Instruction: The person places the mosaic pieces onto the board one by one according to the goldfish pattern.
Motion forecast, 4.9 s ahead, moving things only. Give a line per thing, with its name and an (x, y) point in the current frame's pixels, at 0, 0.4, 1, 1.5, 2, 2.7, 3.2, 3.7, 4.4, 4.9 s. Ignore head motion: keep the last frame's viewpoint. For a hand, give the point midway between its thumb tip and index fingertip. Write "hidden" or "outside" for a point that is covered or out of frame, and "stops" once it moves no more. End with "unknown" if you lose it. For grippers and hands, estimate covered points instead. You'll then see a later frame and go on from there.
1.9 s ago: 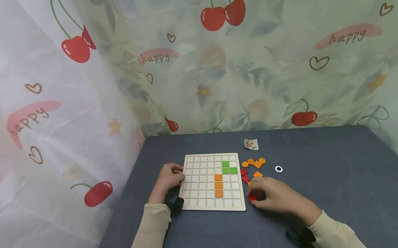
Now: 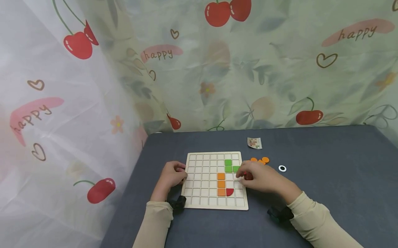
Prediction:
orange square tile: (262, 175) (262, 175) (269, 176) (271, 176) (243, 171) (212, 174) stops
right hand: (238, 178) (256, 175) (265, 176) (267, 176) (242, 173) (212, 175) (212, 176) (215, 175) (246, 178) (260, 183)

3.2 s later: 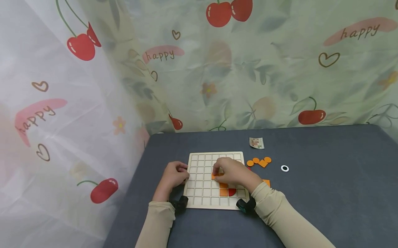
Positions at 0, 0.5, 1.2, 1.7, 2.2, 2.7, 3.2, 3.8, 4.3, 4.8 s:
orange square tile: (267, 183) (267, 183) (267, 183) (268, 184) (268, 182) (260, 179) (226, 180) (216, 183) stops
right hand: (214, 176) (217, 175) (248, 178) (262, 183) (264, 182) (257, 179) (226, 180) (214, 182) (214, 183) (221, 178)

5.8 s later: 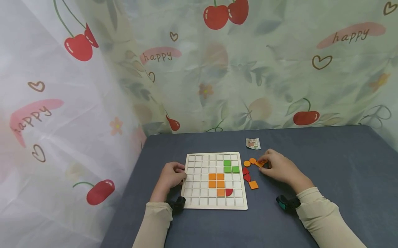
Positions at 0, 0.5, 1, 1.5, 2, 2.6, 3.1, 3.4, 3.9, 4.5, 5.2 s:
orange square tile: (260, 164) (261, 167) (256, 167) (229, 175) (212, 188) (211, 193) stops
right hand: (256, 164) (257, 168) (253, 167) (228, 175) (210, 187) (211, 190) (211, 191) (212, 191) (230, 181) (248, 177) (247, 176)

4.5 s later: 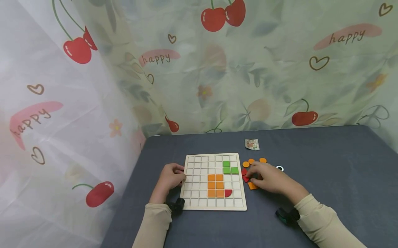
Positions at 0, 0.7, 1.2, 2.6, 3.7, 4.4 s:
red quarter-circle tile: (246, 178) (246, 178) (246, 178) (251, 176) (207, 185) (204, 191)
right hand: (247, 178) (246, 177) (246, 177) (248, 176) (205, 187) (202, 191)

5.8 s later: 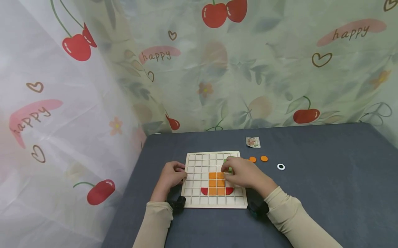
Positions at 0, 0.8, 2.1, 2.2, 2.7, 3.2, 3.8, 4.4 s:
black and white eye disc: (281, 167) hidden (268, 165) (261, 165) (221, 175) (205, 182) stops
right hand: (222, 173) (266, 161) (264, 165) (257, 165) (219, 175) (204, 182) stops

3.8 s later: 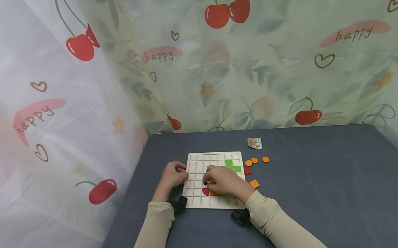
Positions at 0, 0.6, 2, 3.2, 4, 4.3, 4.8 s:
orange square tile: (254, 184) (254, 184) (255, 185) (213, 177) (206, 177) stops
right hand: (205, 182) (206, 183) (252, 183) (214, 176) (206, 176) (206, 176) (218, 168)

